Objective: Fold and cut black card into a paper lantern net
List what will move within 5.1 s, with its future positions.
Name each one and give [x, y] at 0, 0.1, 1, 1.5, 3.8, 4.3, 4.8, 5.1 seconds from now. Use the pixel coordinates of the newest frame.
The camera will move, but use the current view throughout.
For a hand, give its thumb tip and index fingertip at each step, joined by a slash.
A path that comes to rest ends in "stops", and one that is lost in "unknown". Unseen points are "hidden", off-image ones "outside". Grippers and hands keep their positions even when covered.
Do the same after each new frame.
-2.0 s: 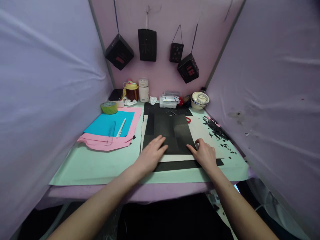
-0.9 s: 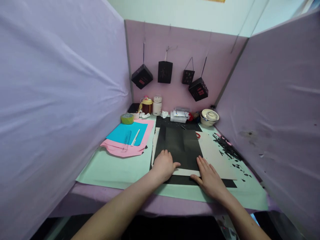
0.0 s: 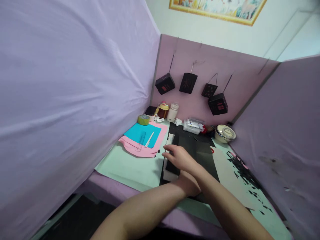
folded black card sheet: [194, 152] [194, 152] hidden hidden [204, 154] stops
pink utility knife: [241, 162] [241, 162] [240, 148] [239, 140] [193, 152] [195, 151] stops
right hand: [166, 153]/[165, 147] [158, 153]/[157, 149] [230, 150]/[234, 151] [241, 136]/[243, 136] [198, 161]/[197, 166] [198, 159]/[199, 165] [199, 158]/[197, 164] [199, 159]/[195, 161]

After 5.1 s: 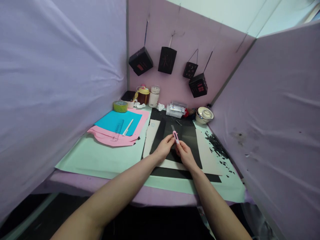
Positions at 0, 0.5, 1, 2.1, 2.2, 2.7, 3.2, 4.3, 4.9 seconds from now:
folded black card sheet: [182, 137] [182, 137] [182, 137] [183, 145] [183, 146] [184, 143] [183, 140] [180, 141] [178, 141]
pink utility knife: [175, 136] [175, 136] [176, 135] [211, 172] [211, 172] [214, 182] [214, 181] [216, 174] [213, 153]
left hand: [176, 138]/[179, 135] [176, 137]/[179, 138] [177, 139]/[180, 138] [187, 195]/[195, 180] [187, 194]/[195, 179] [190, 187]/[196, 171] [194, 186]/[199, 168] [203, 198]/[204, 170] [205, 199]/[204, 170]
right hand: [177, 143]/[174, 145] [177, 143]/[176, 149] [177, 143]/[175, 146] [220, 181]/[214, 172] [220, 181]/[214, 172] [221, 188]/[213, 179] [222, 189]/[214, 178] [224, 183]/[218, 174] [217, 159]/[215, 154]

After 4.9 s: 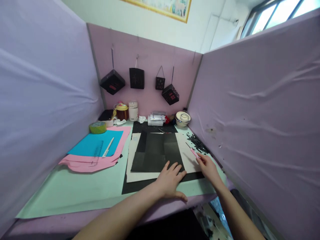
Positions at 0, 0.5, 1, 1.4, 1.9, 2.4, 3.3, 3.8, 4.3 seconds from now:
pink utility knife: [194, 153] [185, 154] stops
left hand: [190, 199]/[187, 172] [189, 194]/[182, 167] [184, 199]/[175, 168] [184, 201]/[174, 168] unknown
right hand: [197, 158]/[196, 153] [183, 166]/[179, 159] [178, 177]/[174, 173] [177, 180]/[173, 175] [181, 176]/[181, 177] [183, 176]/[182, 177] [185, 178]/[182, 176] [183, 179]/[180, 172] [179, 181]/[174, 173]

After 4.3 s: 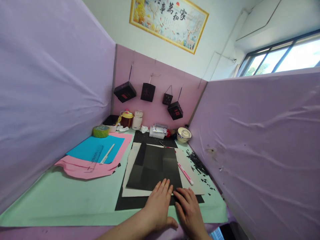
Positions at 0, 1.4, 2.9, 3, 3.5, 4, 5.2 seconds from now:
left hand: [181, 228]/[173, 186] [178, 225]/[176, 183] [174, 225]/[176, 184] [175, 226]/[175, 184] [179, 227]/[174, 183] unknown
right hand: [178, 203]/[174, 193] [170, 205]/[164, 192] [173, 200]/[168, 191] [175, 199]/[170, 192] [180, 198]/[178, 192] [183, 200]/[181, 192] [185, 200]/[181, 193]

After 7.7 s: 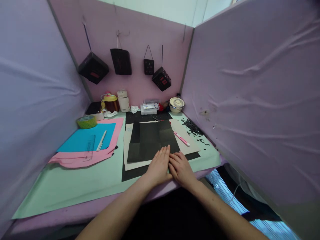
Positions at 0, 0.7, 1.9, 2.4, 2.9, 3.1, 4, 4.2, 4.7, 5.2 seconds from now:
pink utility knife: [182, 139] [183, 140] [190, 147] [193, 150] [193, 149] [190, 147] [192, 157] [192, 157] [189, 158] [190, 159]
left hand: [172, 171]/[170, 147] [178, 178]/[170, 151] [174, 177]/[173, 154] [173, 178]/[173, 156] [170, 179]/[173, 158] unknown
right hand: [170, 163]/[166, 157] [186, 144]/[186, 140] [195, 149]/[196, 151] [199, 152]/[199, 153] [200, 151]/[198, 151] [197, 148]/[195, 148] [199, 158]/[197, 158] [199, 158]/[197, 158] [194, 161]/[187, 155] [196, 162]/[188, 156]

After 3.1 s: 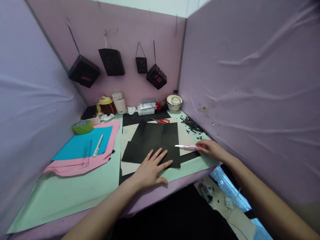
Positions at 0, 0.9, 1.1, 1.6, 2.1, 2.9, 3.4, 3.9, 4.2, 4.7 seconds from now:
pink utility knife: [190, 147] [192, 157] [192, 157] [188, 159] [189, 160] [189, 159] [187, 160] [183, 160] [183, 159] [180, 160]
right hand: [197, 148]/[195, 148] [199, 159]/[198, 158] [199, 159]/[197, 159] [194, 162]/[186, 156] [195, 163]/[187, 157] [195, 162]/[186, 156] [191, 163]/[183, 157] [188, 163]/[180, 157] [188, 163]/[180, 156] [185, 164]/[177, 158]

